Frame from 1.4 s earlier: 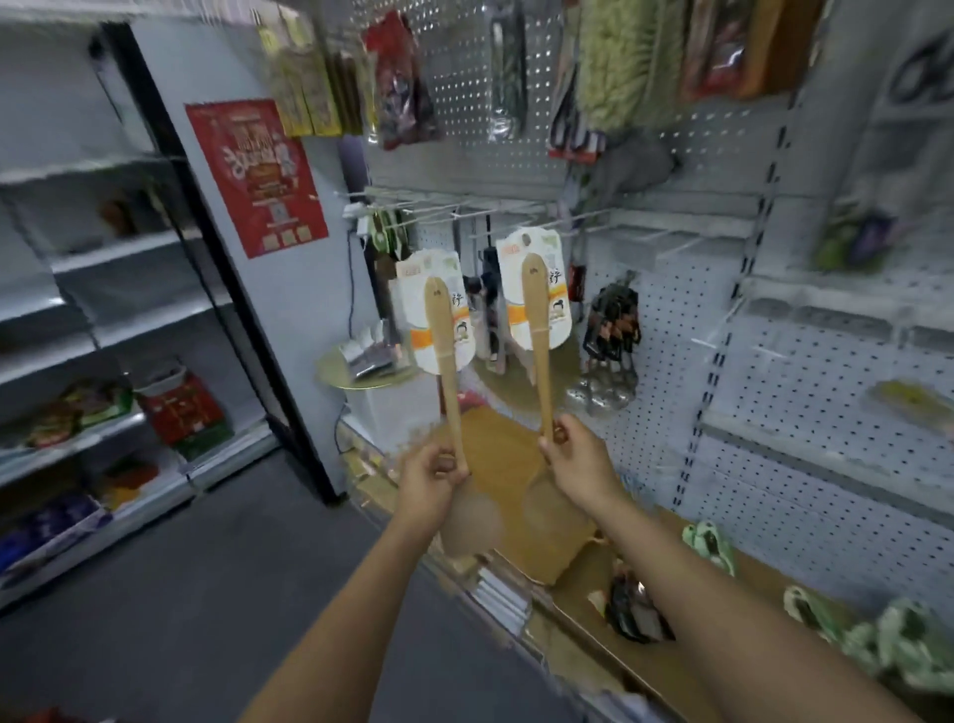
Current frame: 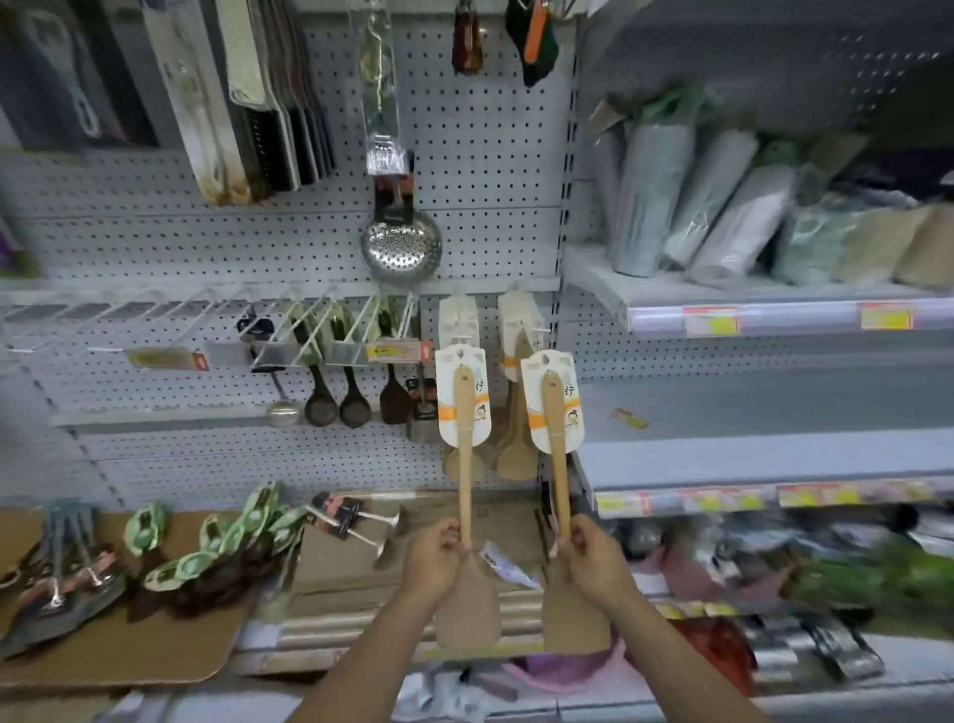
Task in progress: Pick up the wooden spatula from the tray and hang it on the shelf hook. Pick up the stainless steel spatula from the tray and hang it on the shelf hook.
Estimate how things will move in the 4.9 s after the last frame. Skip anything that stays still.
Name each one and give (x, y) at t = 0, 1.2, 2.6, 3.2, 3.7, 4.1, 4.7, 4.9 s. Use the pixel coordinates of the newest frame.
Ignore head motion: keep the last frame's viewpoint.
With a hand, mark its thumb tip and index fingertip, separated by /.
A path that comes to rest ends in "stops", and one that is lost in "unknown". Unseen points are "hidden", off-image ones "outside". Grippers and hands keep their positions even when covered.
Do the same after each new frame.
light wooden spatula with white card: (465, 499) (458, 458) (470, 410) stops
light wooden spatula with white card: (562, 501) (536, 452) (528, 408) stops
stainless steel spatula: hidden hidden hidden (53, 574) (53, 574) (54, 576) (51, 568) (1, 563)
stainless steel spatula: hidden hidden hidden (89, 557) (89, 557) (85, 560) (93, 548) (72, 531)
left hand: (467, 548)/(470, 536) (454, 501)/(465, 490) (50, 557)/(78, 543) outside outside (23, 563)/(30, 563) (34, 555)/(27, 567) outside
right hand: (565, 541)/(566, 545) (535, 477)/(536, 480) (168, 510)/(165, 511) outside (16, 564)/(22, 566) (65, 555)/(74, 546) (75, 549)/(80, 541) (54, 535)/(52, 531)

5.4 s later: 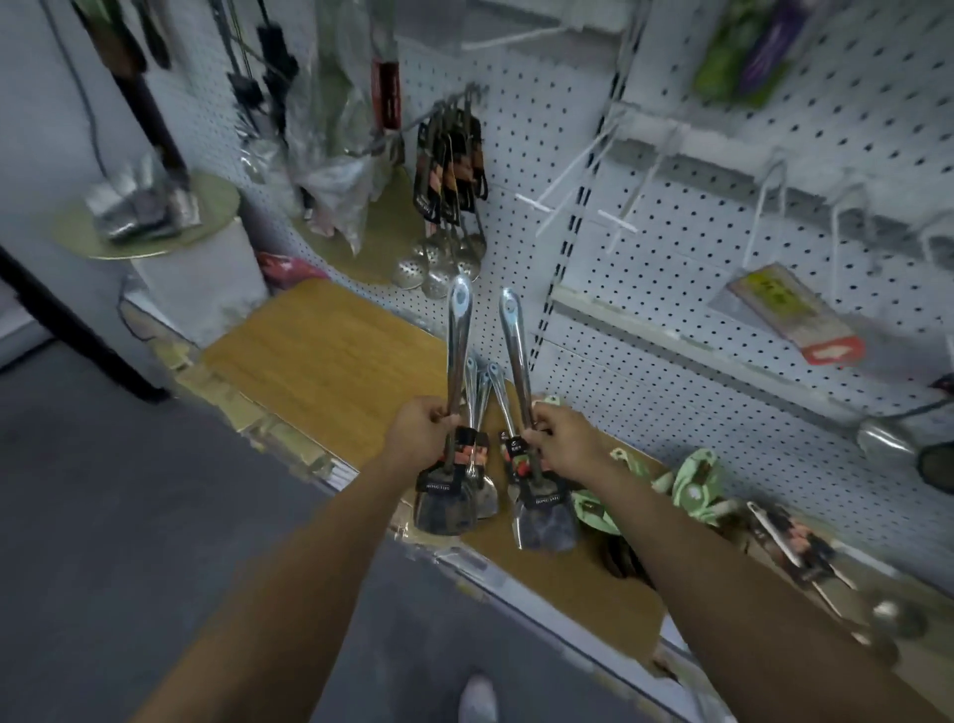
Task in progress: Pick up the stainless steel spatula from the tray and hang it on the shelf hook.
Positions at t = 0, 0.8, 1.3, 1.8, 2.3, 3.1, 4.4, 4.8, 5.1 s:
stainless steel spatula: (453, 410) outside outside outside outside outside outside outside outside
stainless steel spatula: (528, 422) outside outside outside outside outside hidden hidden hidden
left hand: (458, 417)/(458, 426) outside outside outside outside outside outside outside outside
right hand: (524, 430)/(525, 433) outside outside outside outside outside outside unknown

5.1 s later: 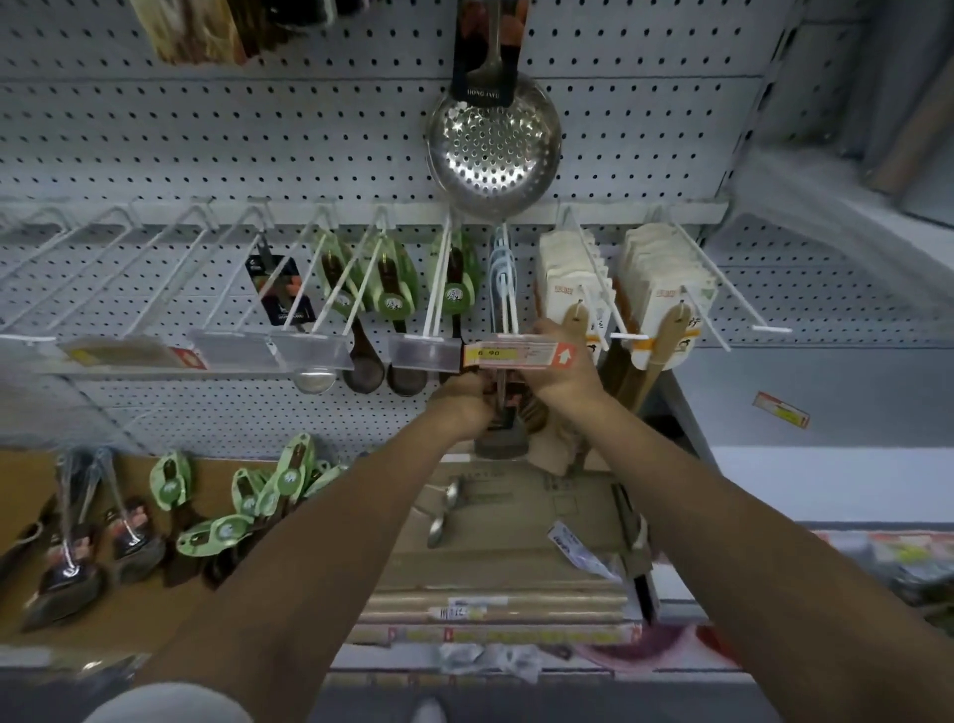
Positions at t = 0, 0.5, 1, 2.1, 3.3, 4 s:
stainless steel spatula: (67, 544) (67, 544) (67, 544) (82, 541) outside (384, 626)
stainless steel spatula: (125, 517) (125, 517) (125, 517) (137, 517) outside (511, 590)
left hand: (508, 401)/(505, 398) (316, 485)/(323, 475) outside (75, 523)/(72, 530) outside (389, 633)/(389, 649)
right hand: (507, 357)/(513, 350) (383, 452)/(378, 440) (77, 545)/(93, 535) (102, 506)/(110, 498) outside (490, 592)/(497, 583)

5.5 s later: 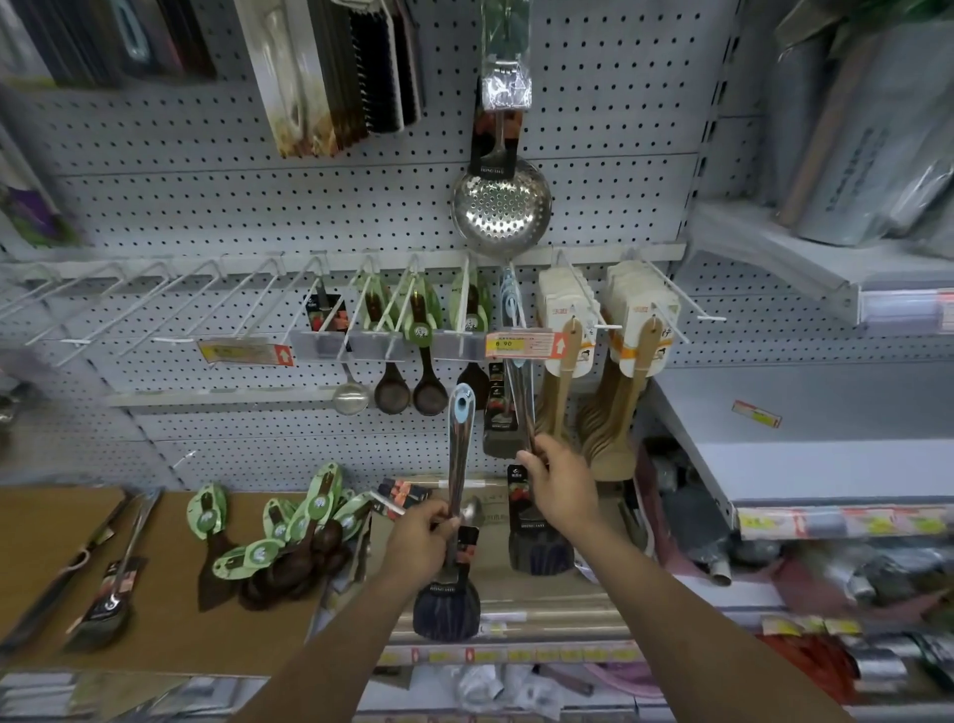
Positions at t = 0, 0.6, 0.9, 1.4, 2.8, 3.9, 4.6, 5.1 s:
stainless steel spatula: (453, 516) (448, 501) (465, 491) (518, 482) (512, 380) hidden hidden hidden
stainless steel spatula: (528, 455) (515, 413) (506, 381) hidden hidden hidden hidden hidden
stainless steel spatula: (122, 574) (122, 574) (122, 574) (122, 574) (122, 574) (122, 574) (117, 567) outside
left hand: (454, 519)/(454, 532) (449, 507)/(448, 519) (464, 502)/(463, 511) (518, 475)/(522, 484) (384, 459)/(397, 448) outside (57, 586)/(65, 582) outside
right hand: (522, 451)/(529, 463) (504, 395)/(507, 403) (519, 386)/(521, 398) (520, 395)/(521, 378) (456, 446)/(448, 433) (31, 571)/(39, 565) (113, 554)/(118, 556) outside

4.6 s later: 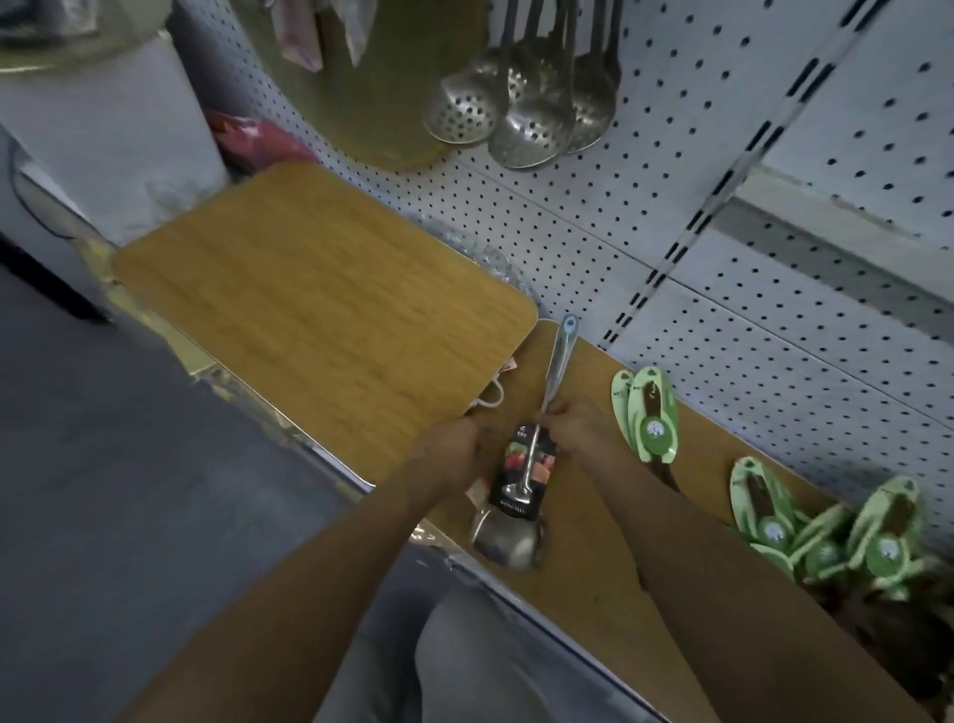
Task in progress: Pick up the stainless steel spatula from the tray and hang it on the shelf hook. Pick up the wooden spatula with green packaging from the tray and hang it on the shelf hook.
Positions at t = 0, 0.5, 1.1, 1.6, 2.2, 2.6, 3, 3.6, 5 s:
stainless steel spatula: (535, 440) (638, 422) outside hidden hidden hidden hidden hidden hidden
left hand: (495, 449)/(493, 439) (657, 548)/(626, 469) outside unknown
right hand: (534, 417)/(540, 424) (638, 399)/(656, 411) outside unknown

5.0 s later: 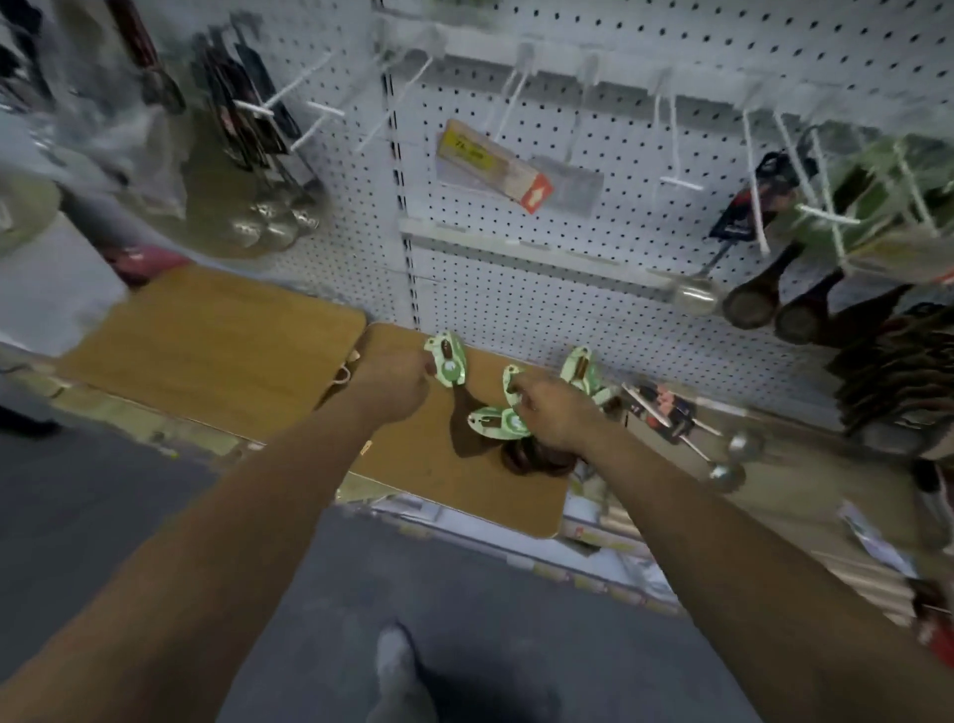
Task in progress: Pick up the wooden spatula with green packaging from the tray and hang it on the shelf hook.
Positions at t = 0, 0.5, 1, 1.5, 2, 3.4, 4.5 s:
dark wooden spatula with green card: (458, 388) (458, 388) (456, 389) (387, 383) (375, 334) (892, 446) (825, 436)
dark wooden spatula with green card: hidden hidden (440, 383) (385, 375) (427, 324) outside outside
left hand: (424, 371)/(430, 368) (406, 399)/(416, 398) (414, 414)/(419, 407) (373, 378)/(382, 386) (380, 336)/(389, 338) (892, 461)/(909, 460) (823, 453)/(835, 451)
right hand: (519, 399)/(512, 387) (474, 413)/(472, 405) (448, 393)/(467, 385) (385, 380)/(392, 381) (435, 348)/(438, 347) outside (951, 357)/(931, 368)

